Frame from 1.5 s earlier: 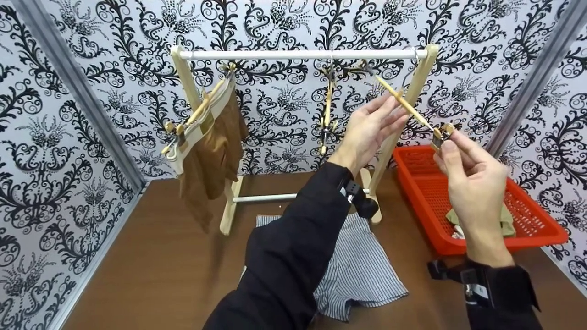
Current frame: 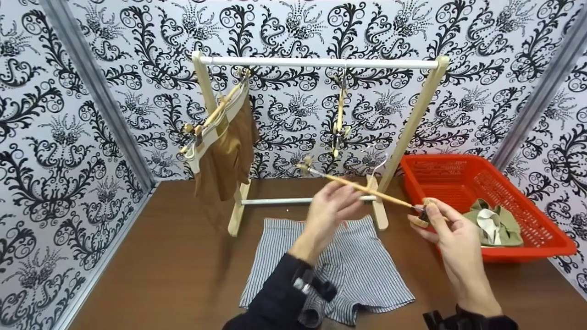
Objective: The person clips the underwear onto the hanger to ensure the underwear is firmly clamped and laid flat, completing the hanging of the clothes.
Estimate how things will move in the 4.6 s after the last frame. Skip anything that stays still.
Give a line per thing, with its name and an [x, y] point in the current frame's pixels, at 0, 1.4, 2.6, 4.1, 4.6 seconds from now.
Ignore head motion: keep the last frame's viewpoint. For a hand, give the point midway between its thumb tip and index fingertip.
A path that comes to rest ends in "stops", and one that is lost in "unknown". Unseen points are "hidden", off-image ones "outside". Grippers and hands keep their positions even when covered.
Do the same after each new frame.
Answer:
wooden clip hanger: [370, 191] [314, 206] [316, 212] stops
left hand: [349, 187] [267, 207] [271, 218] [285, 230] [285, 233]
right hand: [426, 206] [365, 200] [364, 211] [355, 230] [355, 233]

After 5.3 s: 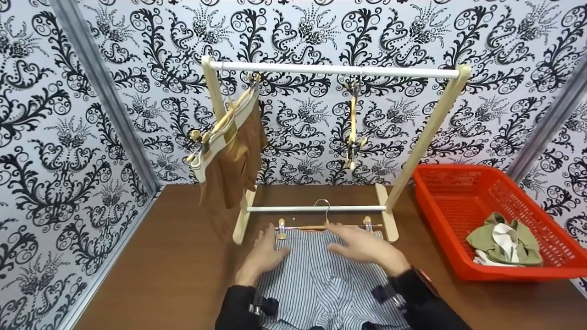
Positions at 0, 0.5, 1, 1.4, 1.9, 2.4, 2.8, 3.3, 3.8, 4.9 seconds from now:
wooden clip hanger: [325, 227] [325, 227] [326, 227] [325, 228] [328, 226] [331, 225] [347, 229] [348, 228] [346, 228] [339, 221]
grey striped boxer shorts: [328, 277] [328, 277] [328, 277] [328, 277] [310, 280] stops
right hand: [327, 236] [289, 223] [282, 229] [283, 229] [279, 220] [276, 220] [280, 224] [282, 228] [281, 225] [282, 221]

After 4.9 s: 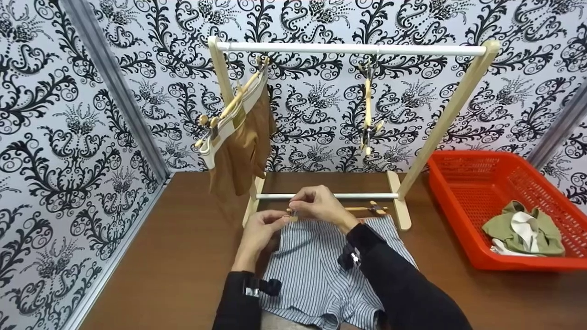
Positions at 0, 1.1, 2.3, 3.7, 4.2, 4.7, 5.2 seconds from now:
wooden clip hanger: [351, 209] [336, 212] [329, 212] [341, 213] [322, 213] [324, 213] [324, 218]
grey striped boxer shorts: [326, 266] [325, 268] [337, 268] [350, 268] [356, 267] stops
left hand: [290, 220] [286, 222] [282, 222] [347, 223] [367, 221] stops
right hand: [292, 209] [285, 214] [353, 207] [386, 225] [386, 224] [384, 224] [378, 227]

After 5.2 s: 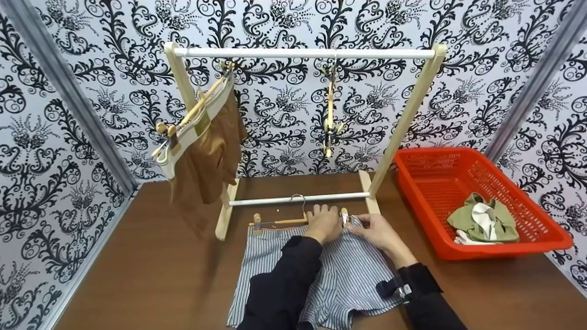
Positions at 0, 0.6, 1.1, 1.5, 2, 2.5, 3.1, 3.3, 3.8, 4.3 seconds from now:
wooden clip hanger: [299, 221] [298, 218] [298, 214] [298, 212] [298, 212] [297, 213] [298, 215] [298, 214] [297, 217] [287, 218]
left hand: [341, 217] [345, 206] [347, 199] [346, 194] [345, 193] [344, 191] [347, 196] [348, 198] [348, 204] [331, 203]
right hand: [351, 227] [355, 222] [353, 215] [351, 214] [353, 212] [354, 212] stops

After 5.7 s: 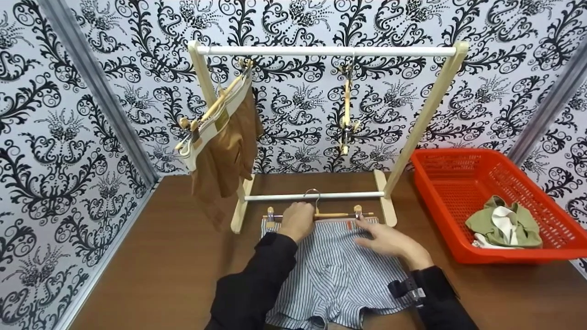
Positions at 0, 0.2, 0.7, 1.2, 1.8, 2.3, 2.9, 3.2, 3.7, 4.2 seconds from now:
wooden clip hanger: [319, 215] [319, 216] [320, 217] [320, 214] [348, 196] [365, 185] [392, 164] [408, 143] [427, 102] [424, 106]
grey striped boxer shorts: [330, 268] [330, 268] [330, 268] [333, 266] [347, 251] [359, 240] [382, 221] [396, 207] [408, 184] [412, 182]
left hand: [311, 220] [311, 221] [312, 220] [313, 216] [339, 192] [358, 173] [395, 157] [408, 134] [427, 108] [427, 115]
right hand: [357, 232] [357, 234] [357, 236] [368, 218] [388, 207] [394, 198] [415, 197] [427, 180] [444, 136] [439, 132]

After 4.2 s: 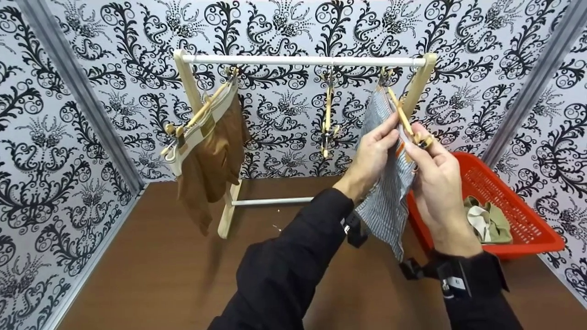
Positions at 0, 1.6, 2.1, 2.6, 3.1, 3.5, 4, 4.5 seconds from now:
grey striped boxer shorts: [388, 183] [396, 165] stops
olive green underwear with white waistband: [488, 221] [488, 221] [473, 224] [459, 227] [473, 204] [479, 220] [436, 253] [305, 243]
left hand: [402, 120] [451, 257] [458, 280] [454, 278] [448, 254] [462, 257] [404, 260] [308, 231]
right hand: [412, 136] [464, 184] unknown

